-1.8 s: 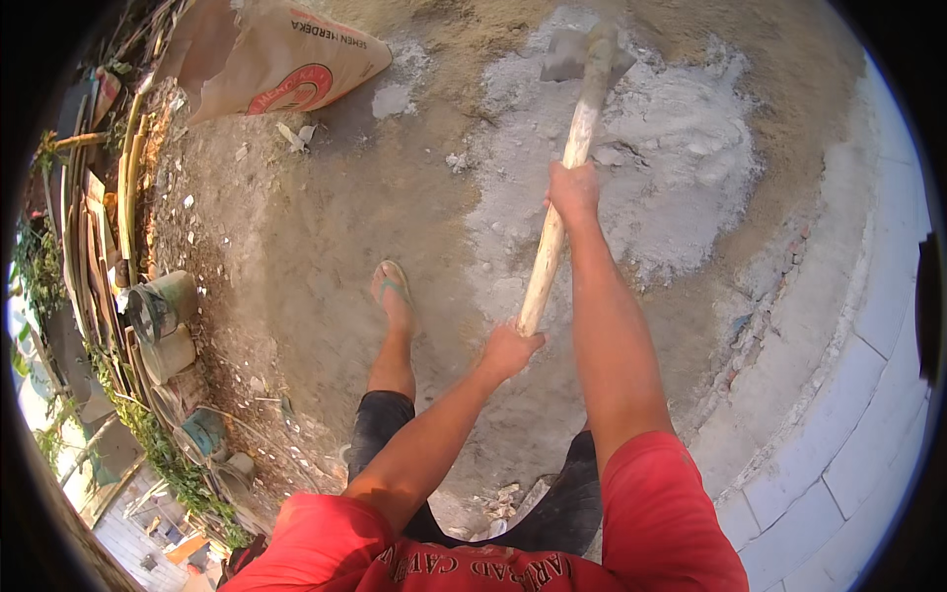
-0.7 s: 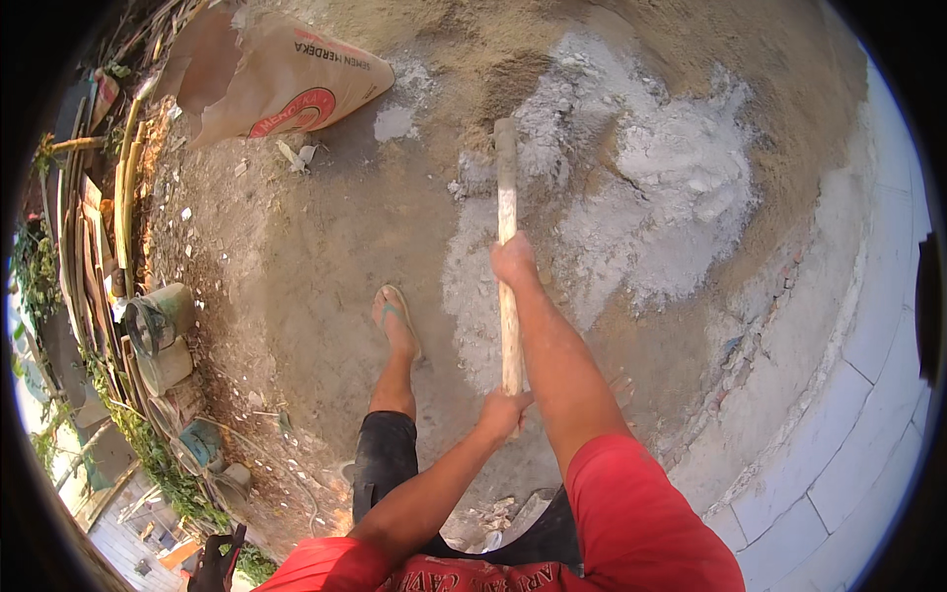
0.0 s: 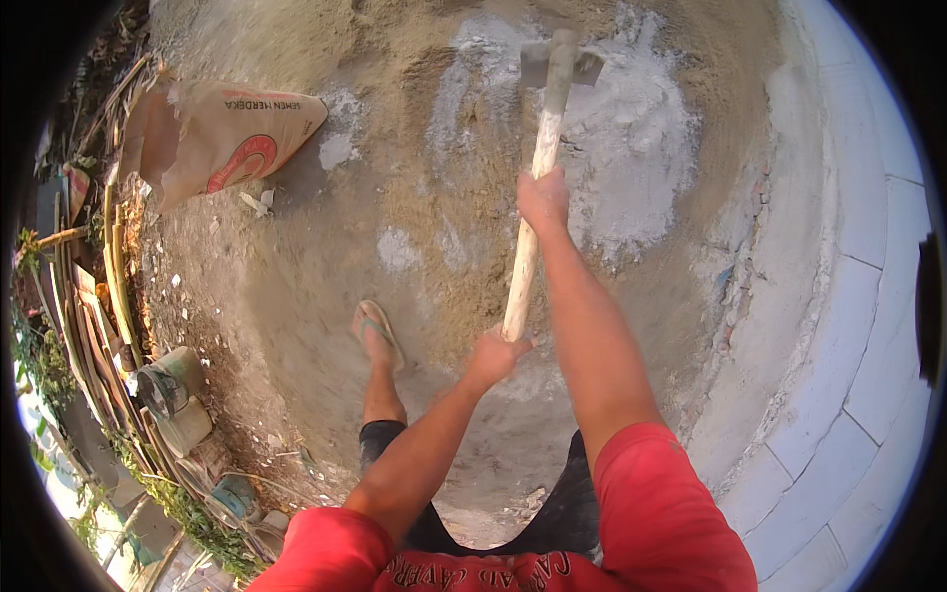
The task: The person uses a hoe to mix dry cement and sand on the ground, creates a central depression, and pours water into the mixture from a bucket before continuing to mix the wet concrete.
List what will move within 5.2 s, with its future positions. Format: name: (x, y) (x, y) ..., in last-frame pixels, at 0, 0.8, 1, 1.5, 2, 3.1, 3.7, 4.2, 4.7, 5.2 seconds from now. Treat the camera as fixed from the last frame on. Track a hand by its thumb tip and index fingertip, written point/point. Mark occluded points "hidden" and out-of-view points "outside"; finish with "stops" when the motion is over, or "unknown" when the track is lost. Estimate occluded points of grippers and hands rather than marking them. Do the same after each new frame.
wooden-handled hoe: (545, 155) (629, 174) (569, 241) (612, 317) (587, 277) (591, 333) (681, 310) (568, 379) (601, 192) (559, 306)
left hand: (530, 343)/(514, 346) (558, 351)/(541, 343) (541, 400)/(526, 402) (529, 476)/(514, 466) (530, 421)/(513, 416) (516, 457)/(491, 441) (638, 409)/(625, 409) (485, 520)/(468, 513) (542, 340)/(532, 330) (512, 480)/(500, 468)
right hand: (527, 174)/(545, 176) (604, 188)/(617, 194) (551, 255)/(562, 259) (583, 349)/(590, 348) (572, 289)/(584, 293) (572, 336)/(575, 341) (658, 305)/(654, 315) (539, 390)/(547, 390) (579, 199)/(576, 212) (527, 350)/(534, 349)

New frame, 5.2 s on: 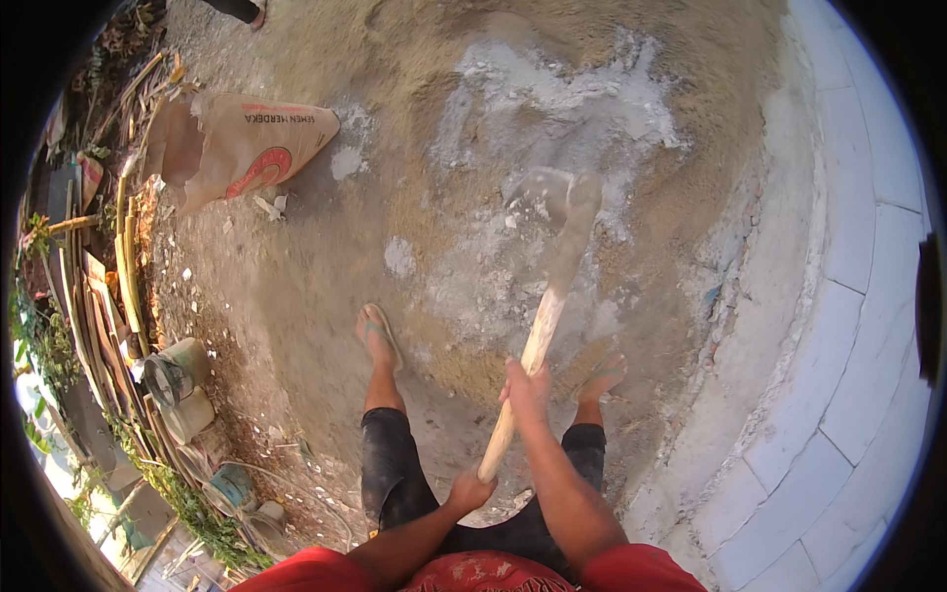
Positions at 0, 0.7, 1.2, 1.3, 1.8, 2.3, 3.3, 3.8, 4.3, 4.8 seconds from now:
wooden-handled hoe: (546, 318) (511, 347) (509, 117) (504, 166) (481, 339) (436, 165) (437, 226) (492, 304) (559, 163) (499, 379)
left hand: (498, 474)/(488, 463) (488, 491)/(475, 489) (513, 284)/(501, 277) (512, 321)/(504, 317) (458, 512)/(451, 497) (475, 290)/(470, 290) (454, 354)/(444, 354) (449, 479)/(434, 470) (529, 305)/(517, 297) (412, 510)/(402, 499)
right hand: (513, 356)/(520, 356) (489, 360)/(495, 369) (493, 131)/(505, 139) (491, 181)/(499, 190) (445, 360)/(461, 363) (424, 177)/(441, 172) (433, 237)/(438, 248) (459, 335)/(473, 334) (540, 183)/(542, 197) (462, 400)/(475, 401)

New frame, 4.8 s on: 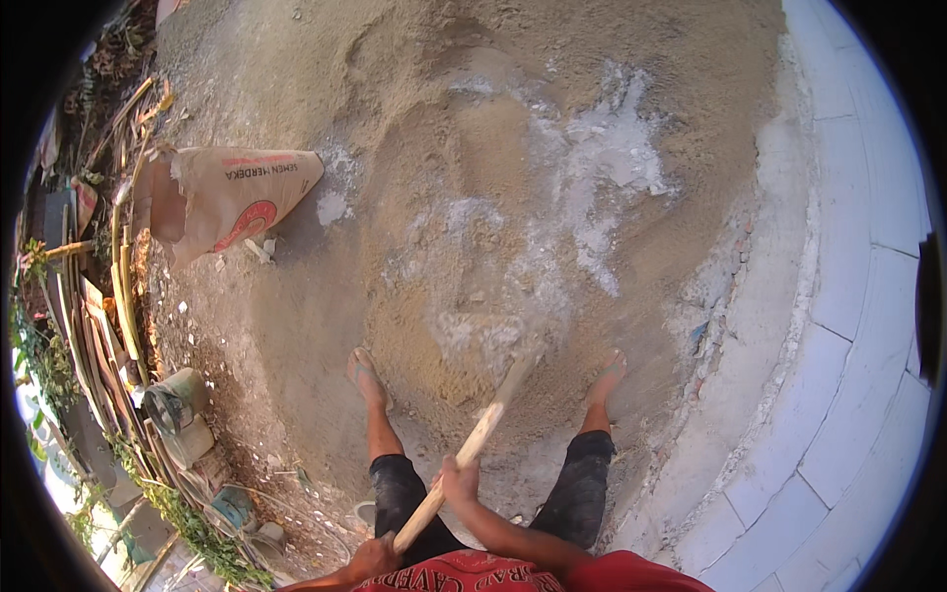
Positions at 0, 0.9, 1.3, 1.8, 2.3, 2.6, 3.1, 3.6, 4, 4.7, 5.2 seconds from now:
wooden-handled hoe: (481, 432) (550, 289) (541, 381) (621, 295) (537, 414) (670, 160) (657, 180) (518, 366) (523, 312) (485, 452) (466, 209)
left hand: (402, 548)/(393, 537) (520, 439)/(512, 440) (471, 528)/(459, 516) (565, 421)/(556, 414) (445, 535)/(435, 526) (612, 305)/(598, 291) (593, 332)/(583, 317) (468, 505)/(460, 498) (454, 467)/(443, 458) (399, 559)/(392, 556) (429, 363)/(422, 357)
right hand: (446, 452)/(459, 452) (535, 304)/(554, 302) (511, 405)/(526, 400) (601, 291)/(611, 295) (513, 423)/(525, 421) (647, 161)/(655, 166) (628, 196)/(636, 201) (490, 389)/(501, 390) (487, 341)/(493, 346) (452, 467)/(457, 471) (448, 243)/(458, 243)

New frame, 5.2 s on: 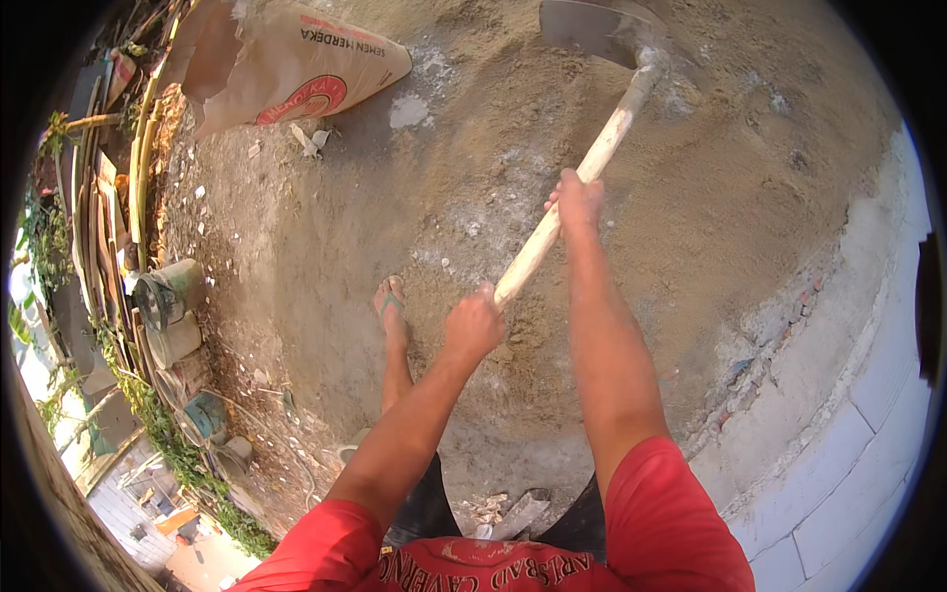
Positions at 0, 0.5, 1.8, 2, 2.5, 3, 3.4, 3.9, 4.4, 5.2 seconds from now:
wooden-handled hoe: (598, 155) (484, 415) (643, 360) (712, 210) (702, 315) (563, 425) (627, 423) (578, 437) (618, 359) (473, 419)
left hand: (497, 319)/(489, 310) (395, 547)/(386, 536) (489, 473)/(479, 462) (604, 344)/(595, 327) (586, 402)/(583, 388) (438, 496)/(436, 486) (485, 476)/(489, 465) (451, 471)/(455, 462) (479, 437)/(479, 427) (366, 527)/(359, 517)
right hand: (565, 186)/(572, 190) (449, 439)/(458, 442) (592, 387)/(605, 379) (690, 226)/(695, 229) (677, 318)/(675, 319) (534, 424)/(530, 429) (598, 424)/(597, 426) (551, 421)/(545, 425) (588, 362)/(589, 363) (429, 438)/(449, 432)

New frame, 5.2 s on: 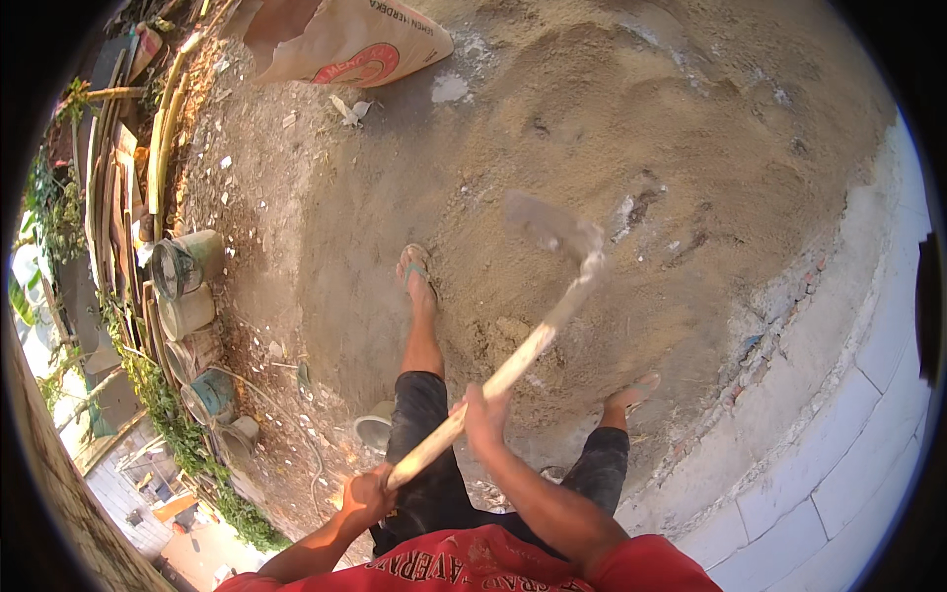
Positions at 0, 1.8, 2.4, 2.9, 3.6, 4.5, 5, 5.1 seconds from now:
wooden-handled hoe: (518, 363) (647, 459) (482, 514) (435, 522) (428, 540) (429, 532) (421, 441) (415, 403)
left hand: (400, 483)/(393, 472) (374, 574)/(396, 542) unknown
right hand: (474, 381)/(492, 377) (643, 444)/(648, 445) (476, 522)/(477, 521) (429, 531)/(426, 533) (409, 541)/(408, 540) (417, 544)/(420, 547) (406, 453)/(413, 459) (395, 409)/(409, 413)

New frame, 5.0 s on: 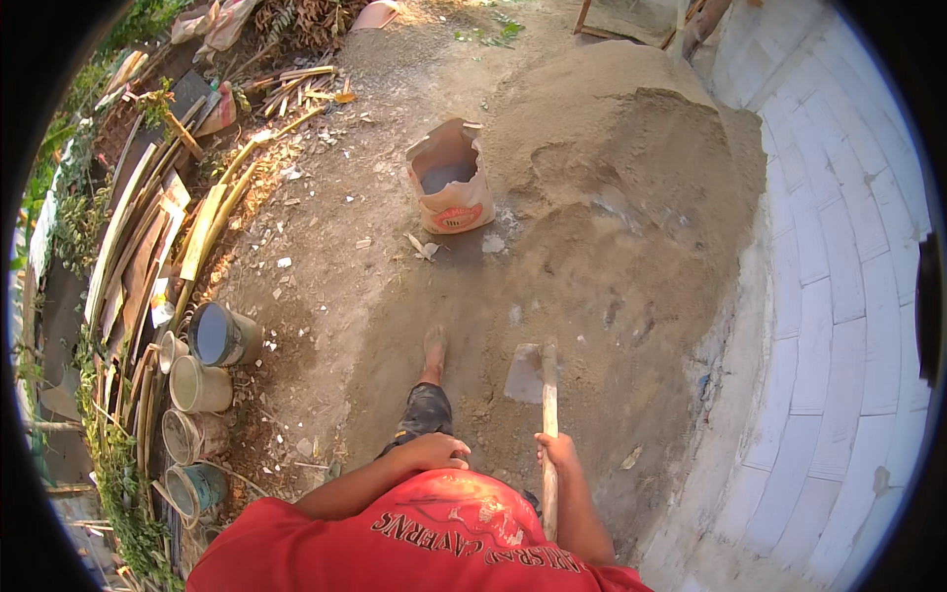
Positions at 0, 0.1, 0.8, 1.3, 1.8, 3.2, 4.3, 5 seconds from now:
wooden-handled hoe: (550, 422) (545, 395) (516, 240) (525, 288) (582, 376) (601, 402) (547, 409) (571, 421)
left hand: (468, 467)/(469, 451) (478, 437)/(476, 425) (471, 272)/(468, 270) (518, 347)/(514, 351) (487, 439)/(480, 434) (509, 457)/(501, 454) (470, 447)/(459, 443) (519, 476)/(507, 478)
right hand: (538, 437)/(542, 443) (532, 402)/(539, 407) (513, 242)/(508, 250) (515, 299)/(513, 310) (558, 374)/(563, 384) (592, 400)/(592, 405) (539, 404)/(536, 408) (565, 411)/(562, 415)

